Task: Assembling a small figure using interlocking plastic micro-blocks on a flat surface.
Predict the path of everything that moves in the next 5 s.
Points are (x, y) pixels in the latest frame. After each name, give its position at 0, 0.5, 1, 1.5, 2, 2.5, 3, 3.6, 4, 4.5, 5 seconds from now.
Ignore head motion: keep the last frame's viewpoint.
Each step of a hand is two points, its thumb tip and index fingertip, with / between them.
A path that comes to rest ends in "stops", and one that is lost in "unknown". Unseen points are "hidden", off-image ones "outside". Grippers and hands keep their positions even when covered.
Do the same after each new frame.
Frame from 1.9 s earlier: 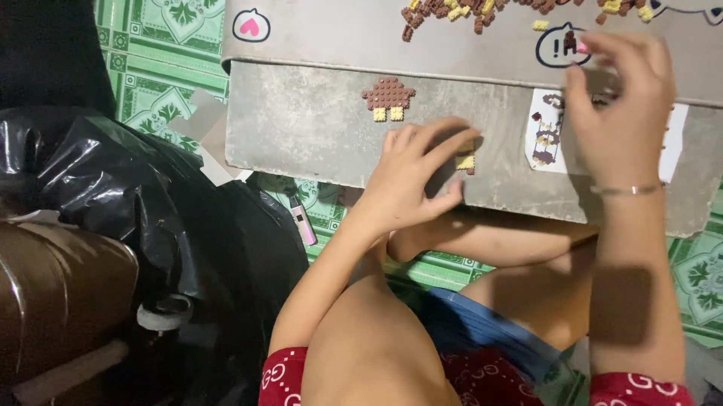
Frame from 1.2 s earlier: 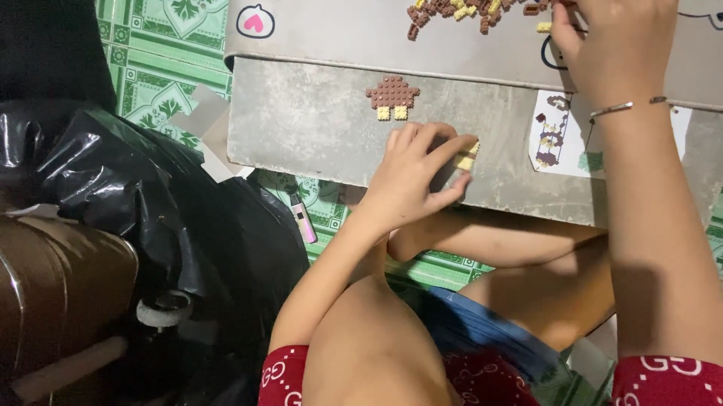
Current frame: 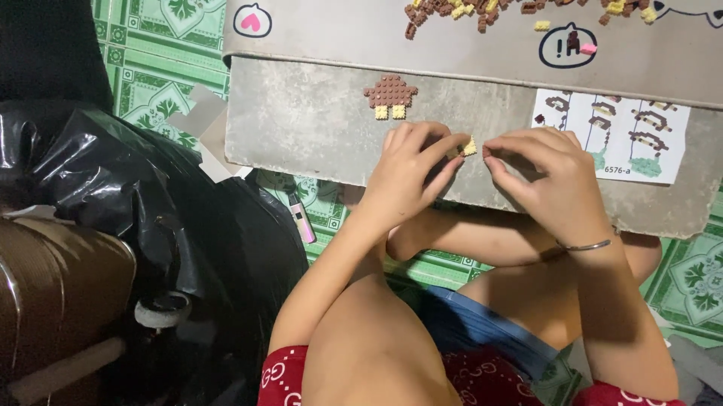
yellow and brown block assembly: (467, 149) (468, 148) (468, 148) (468, 148) (464, 147) (450, 154) (457, 154) (460, 157) (459, 158) (459, 157) (459, 145)
tiny brown block: (487, 151) (481, 151) (481, 151) (477, 149) (472, 146) (468, 143) (471, 140) hidden hidden hidden hidden
left hand: (461, 160)/(469, 137) (462, 159)/(469, 138) (461, 159)/(468, 136) (461, 160)/(468, 137) (461, 161)/(462, 140) (461, 163)/(463, 138) (461, 172)/(468, 136) (468, 174)/(468, 136) (469, 173)/(467, 137) (468, 174)/(468, 138) (444, 165)/(468, 129)
right hand: (490, 159)/(487, 150) (484, 158)/(480, 146) (484, 158)/(478, 147) (484, 157)/(480, 148) (460, 190)/(468, 153) (614, 76)/(617, 60) (606, 6)/(602, 43) (482, 143)/(480, 139) (485, 140)/(480, 138) (484, 143)/(476, 139) (491, 54)/(485, 29)

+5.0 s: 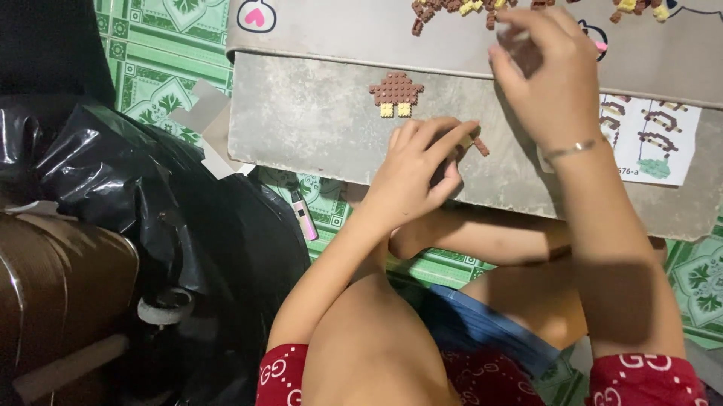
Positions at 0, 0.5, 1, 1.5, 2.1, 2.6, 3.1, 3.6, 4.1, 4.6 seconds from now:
long brown block: (481, 147) (464, 151) (471, 153) (472, 156) (473, 152) stops
left hand: (450, 163)/(475, 126) (450, 164)/(469, 131) (467, 161)/(472, 131) (469, 160)/(476, 140) stops
right hand: (499, 50)/(495, 23) (499, 61)/(498, 54) (490, 160)/(492, 147) (488, 152)/(489, 142) (485, 154)/(485, 141) (483, 154)/(485, 143) (479, 158)/(480, 153) (484, 154)/(486, 141) (485, 154)/(487, 140) (482, 155)/(482, 150)

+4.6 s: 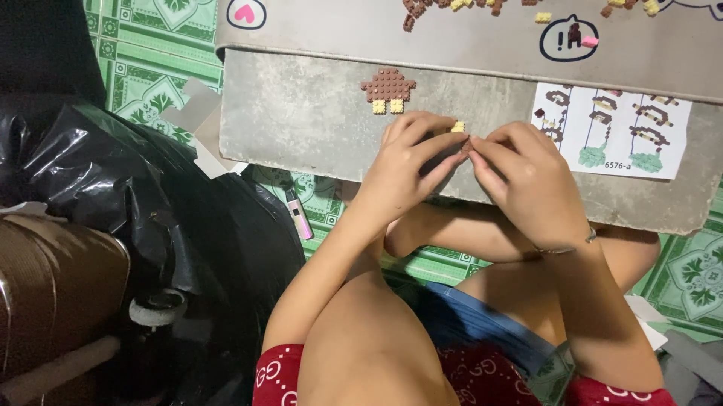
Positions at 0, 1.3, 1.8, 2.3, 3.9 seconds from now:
yellow and brown block assembly: (456, 127) (462, 138) (459, 138) (466, 148) (468, 152)
long brown block: (467, 147) (467, 112) (467, 112) hidden hidden
left hand: (462, 157)/(466, 138) (442, 152)/(460, 116) (449, 157)/(468, 136) (456, 156)/(463, 138) (469, 161)/(469, 144)
right hand: (474, 152)/(475, 147) (458, 171)/(480, 146) (467, 186)/(478, 167) (674, 107)/(676, 104) (716, 24)/(711, 30)

